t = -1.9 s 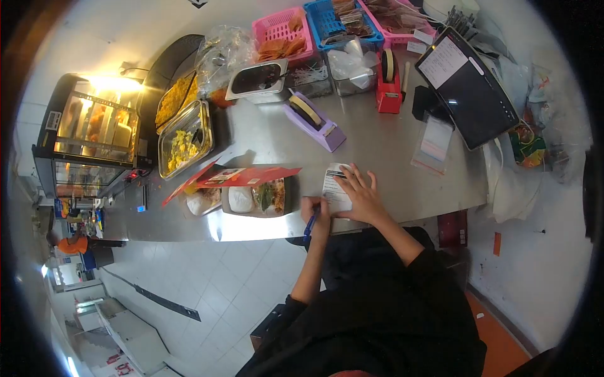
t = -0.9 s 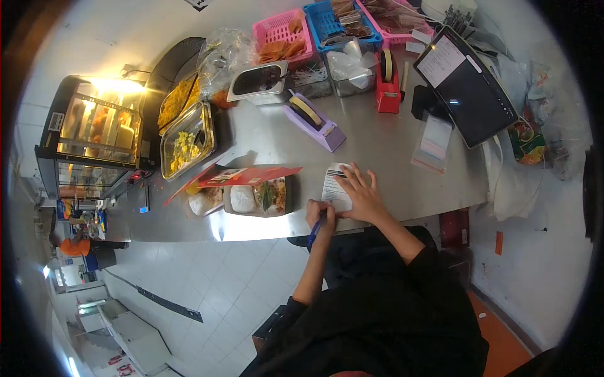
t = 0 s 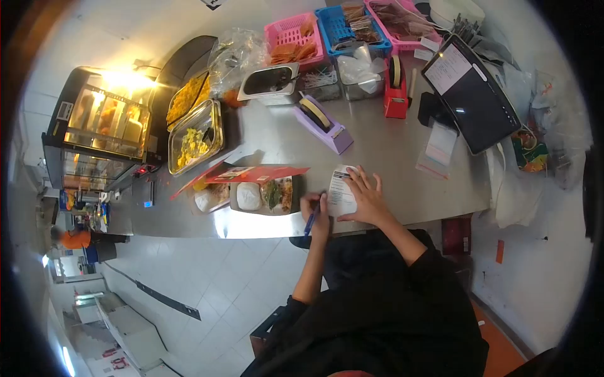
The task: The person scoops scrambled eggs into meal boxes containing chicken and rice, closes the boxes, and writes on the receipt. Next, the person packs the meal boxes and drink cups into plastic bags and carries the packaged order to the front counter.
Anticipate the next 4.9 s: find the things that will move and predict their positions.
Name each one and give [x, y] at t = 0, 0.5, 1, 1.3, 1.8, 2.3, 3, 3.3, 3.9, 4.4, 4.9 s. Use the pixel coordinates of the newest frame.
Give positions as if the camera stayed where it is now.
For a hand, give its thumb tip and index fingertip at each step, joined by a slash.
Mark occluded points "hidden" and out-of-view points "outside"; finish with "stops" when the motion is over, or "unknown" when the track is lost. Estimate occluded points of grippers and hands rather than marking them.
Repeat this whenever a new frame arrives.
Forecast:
blue pen: [311, 219] [331, 202] stops
red meal box: [264, 191] [261, 192] [289, 203] [290, 200] [281, 189] [279, 189] [265, 183] [267, 182] [279, 183] [267, 177] [261, 166]
left hand: [325, 201]/[321, 202] [301, 201]/[297, 195] [298, 207]/[273, 200] [241, 173]/[232, 163] [243, 178]/[245, 172] [244, 186]/[241, 173] [241, 206]/[242, 184] [250, 210]/[245, 186] [261, 211]/[251, 189] [247, 196]/[249, 185] [331, 126]/[338, 128]
right hand: [342, 218]/[344, 182] [342, 225]/[342, 186] [342, 211]/[347, 176] [327, 187]/[330, 160] [311, 164]/[303, 154] [306, 168]/[304, 158] [299, 182]/[300, 161] [304, 194]/[305, 166] [326, 202]/[310, 179] [287, 201]/[277, 178] [271, 195]/[261, 182]

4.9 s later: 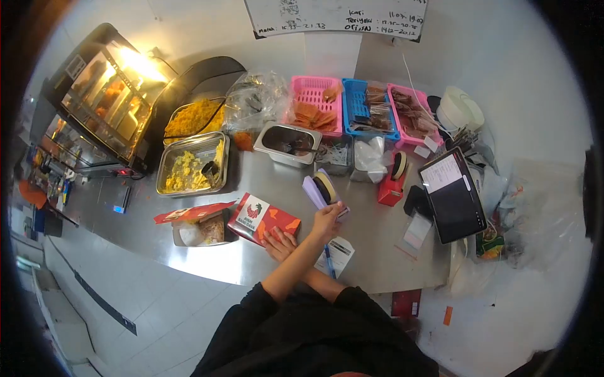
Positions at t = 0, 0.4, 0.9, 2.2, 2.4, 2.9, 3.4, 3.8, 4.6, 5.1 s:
red meal box: [264, 222] [264, 221] [262, 224] [265, 221] hidden hidden hidden [256, 241] stops
red meal box: [201, 226] [201, 226] [201, 226] [214, 217] [247, 217] [260, 213] [266, 201] [259, 214] stops
left hand: [341, 207]/[342, 207] [331, 230]/[328, 225] [261, 241]/[267, 252] [179, 215]/[180, 215] [205, 208]/[207, 209] [204, 197]/[193, 189] [234, 178]/[228, 168] [232, 218]/[228, 207] [227, 238]/[226, 216] [238, 239]/[239, 215]
right hand: [269, 252]/[264, 239] [270, 251]/[265, 240] [274, 251]/[269, 243] [285, 217]/[298, 203] [299, 213]/[303, 200] [320, 184]/[324, 177] [287, 174]/[304, 158] [290, 221]/[287, 212] [280, 243]/[290, 214] [290, 234]/[287, 217]

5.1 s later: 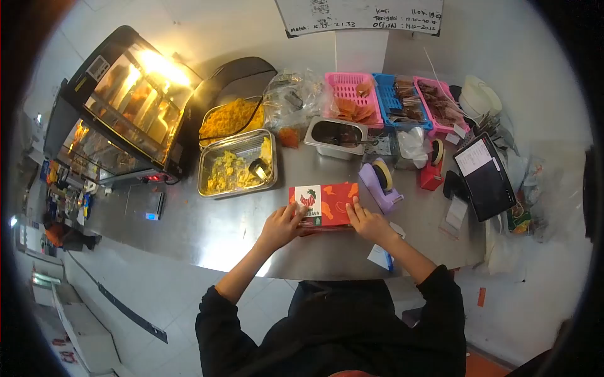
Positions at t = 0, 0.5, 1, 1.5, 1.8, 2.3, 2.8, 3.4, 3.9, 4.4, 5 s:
blue pen: [390, 261] [390, 261] [390, 261] [390, 261] [390, 261] [390, 261] [390, 261] [390, 261] [355, 258] [318, 253] [285, 233]
white paper receipt: [386, 249] [386, 249] [386, 249] [386, 249] [386, 249] [387, 246] [446, 203] [338, 204] [340, 204] [346, 191] [346, 191]
red meal box: [324, 205] [325, 207] [328, 207] [325, 208] [326, 208] [326, 208] [326, 208] [326, 208] [326, 208] [330, 206] [327, 190]
left hand: [305, 231]/[307, 206] [304, 226]/[304, 208] [394, 229]/[384, 218] [389, 213]/[385, 211] [338, 239]/[341, 239] [346, 233]/[350, 244] [399, 204]/[396, 203] [377, 269]/[384, 248] [319, 204]/[301, 177] [302, 213]/[295, 204] [218, 135]/[218, 140]
right hand: [354, 221]/[351, 205] [349, 232]/[348, 209] [341, 232]/[341, 229] [339, 228]/[340, 228] [338, 229]/[343, 229] [402, 230]/[408, 218] [454, 209]/[463, 205] [346, 210]/[343, 188] [372, 219]/[380, 204] [333, 264]/[325, 256] [297, 248]/[295, 235]

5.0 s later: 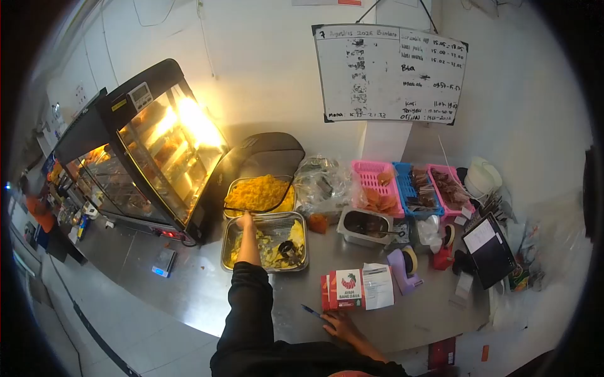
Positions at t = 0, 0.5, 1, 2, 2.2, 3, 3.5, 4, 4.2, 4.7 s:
black mesh food cover: [263, 170] [258, 176] [261, 222] [255, 219] stops
clear plastic carrier bag: hidden hidden hidden hidden hidden [505, 309] [510, 307] [513, 306] [521, 302] [553, 307]
left hand: [248, 208]/[246, 214] [247, 212]/[249, 217] [267, 273]/[269, 280] [283, 275]/[285, 270] [299, 289]/[289, 281] [480, 257]/[476, 247] [474, 251]/[466, 245] [500, 273]/[500, 267] [512, 321]/[519, 307] [527, 319]/[536, 303]
right hand: [325, 327]/[323, 315] [323, 328]/[322, 315] [332, 327]/[330, 319] [347, 298]/[344, 292] [371, 302]/[370, 296] [506, 317]/[507, 315] [506, 316]/[507, 312] [514, 309]/[513, 307] [523, 305]/[523, 304] unknown

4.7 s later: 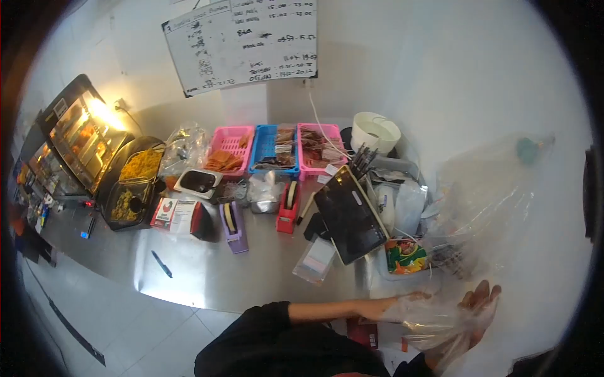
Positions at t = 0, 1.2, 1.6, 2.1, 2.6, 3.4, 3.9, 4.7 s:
clear plastic carrier bag: [444, 322] [186, 253] [157, 258] [220, 280] [192, 244] [227, 275] [230, 270] [230, 270]
small translucent plastic bag: hidden hidden hidden hidden hidden [246, 183] [237, 177] [199, 170]
left hand: [394, 324]/[417, 302] [180, 260]/[171, 248] [139, 246]/[134, 243] [152, 281]/[156, 283] [180, 250]/[167, 229] [223, 277]/[226, 259] [219, 210]/[220, 187] [193, 185]/[200, 186]
right hand: [491, 312]/[492, 288] [204, 264]/[205, 261] [185, 261]/[184, 267] [275, 266]/[282, 274] [184, 253]/[202, 241] [243, 295]/[221, 280] [236, 178]/[237, 174] [262, 246]/[261, 236]

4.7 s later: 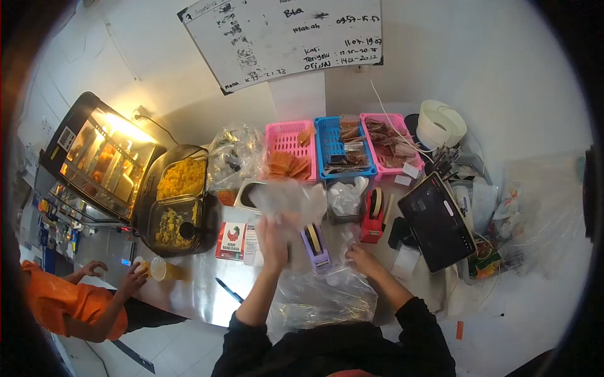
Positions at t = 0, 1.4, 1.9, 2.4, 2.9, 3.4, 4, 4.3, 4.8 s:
white paper receipt: [253, 244] [253, 244] [256, 241] [312, 299] [356, 275] [355, 286] [355, 293] [350, 287] [343, 279]
red meal box: hidden hidden hidden [269, 337] [309, 305] hidden hidden hidden hidden
red meal box: [241, 242] [241, 242] [243, 242] [283, 307] [338, 285] [335, 296] [335, 302] [338, 300] [338, 297]
clear plastic carrier bag: [326, 297] [317, 298] [300, 299] [300, 299] [294, 302] [325, 311] [336, 310] [338, 303] [336, 297]
left hand: [285, 224]/[292, 222] [306, 322]/[312, 311] [217, 241]/[226, 239] [259, 345]/[238, 300] [305, 329]/[302, 317] [351, 307]/[357, 277] [350, 317]/[356, 284] [296, 279]/[305, 270] [314, 295]/[314, 292]
right hand: [350, 264]/[349, 254] [349, 271]/[348, 268] [256, 243]/[255, 244] [317, 297]/[314, 297] [362, 278]/[359, 266] [369, 260]/[372, 250] [367, 274]/[367, 279] [389, 290]/[395, 273] [368, 285]/[363, 274]

